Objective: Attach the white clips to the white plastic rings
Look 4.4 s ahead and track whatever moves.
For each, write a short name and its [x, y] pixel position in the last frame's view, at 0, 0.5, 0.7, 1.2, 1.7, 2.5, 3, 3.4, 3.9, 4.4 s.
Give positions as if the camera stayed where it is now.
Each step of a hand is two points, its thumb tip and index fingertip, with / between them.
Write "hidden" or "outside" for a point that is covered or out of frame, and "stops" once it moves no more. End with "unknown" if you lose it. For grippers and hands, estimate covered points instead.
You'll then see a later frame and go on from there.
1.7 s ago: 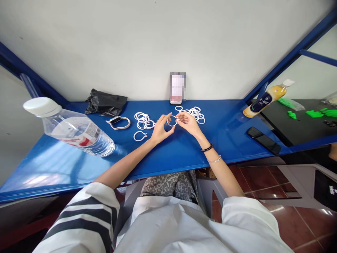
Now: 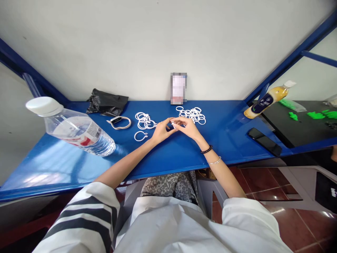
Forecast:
right hand: [173, 125]/[170, 121] [179, 119]/[177, 118] [178, 119]/[177, 118] [177, 119]/[177, 119] [175, 121]/[172, 121] [175, 121]/[174, 119] [177, 119]/[176, 119] [177, 119]/[177, 120] [177, 119]/[176, 117] [177, 118]/[179, 121]

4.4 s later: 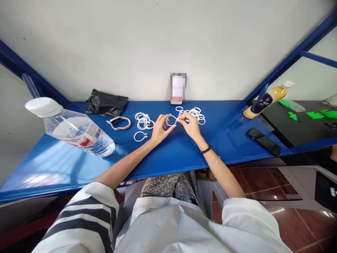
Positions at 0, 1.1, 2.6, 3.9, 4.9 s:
left hand: [176, 125]/[172, 115] [176, 124]/[170, 114] [173, 120]/[172, 125] [173, 121]/[174, 123] [179, 128]/[171, 118]

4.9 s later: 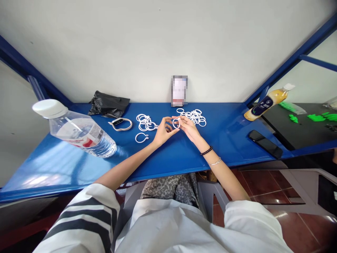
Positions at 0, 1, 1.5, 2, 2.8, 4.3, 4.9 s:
white plastic ring with clip: [176, 124] [174, 123] [172, 122] [172, 122] [173, 123] [181, 133] [179, 143]
left hand: [180, 130]/[172, 120] [178, 127]/[173, 119] [175, 127]/[172, 117] [176, 127]/[172, 117] [178, 128]/[172, 119] [182, 138]/[183, 129] [180, 145]/[180, 136]
right hand: [178, 120]/[176, 120] [178, 120]/[176, 119] [178, 120]/[175, 117] [178, 121]/[177, 119] [178, 120]/[177, 120] [187, 138]/[184, 132] [185, 140]/[182, 140]

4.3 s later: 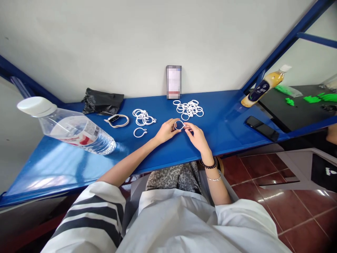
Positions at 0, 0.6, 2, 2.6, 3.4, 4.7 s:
white plastic ring with clip: [179, 125] [177, 134] [183, 133] [182, 132] [184, 131] [183, 136]
left hand: [181, 130]/[181, 121] [179, 137]/[178, 127] [182, 136]/[184, 136] [182, 132]/[184, 135] [184, 132]/[182, 126] [181, 134]/[180, 129]
right hand: [186, 129]/[182, 123] [183, 132]/[180, 131] [188, 129]/[187, 129] [187, 130]/[185, 131] [188, 130]/[183, 125] [188, 131]/[184, 130]

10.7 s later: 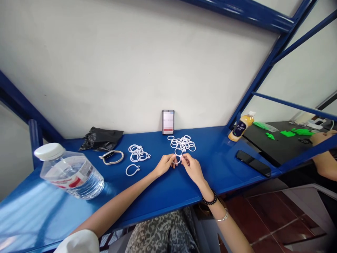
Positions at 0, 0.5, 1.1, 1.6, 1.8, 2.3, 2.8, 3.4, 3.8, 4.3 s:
left hand: [177, 153]/[177, 164] [178, 156]/[179, 155] [181, 162]/[179, 155] [181, 162]/[179, 154] [181, 161]/[180, 153] [182, 162]/[181, 156] [182, 161]/[180, 155] [176, 154]/[179, 160] stops

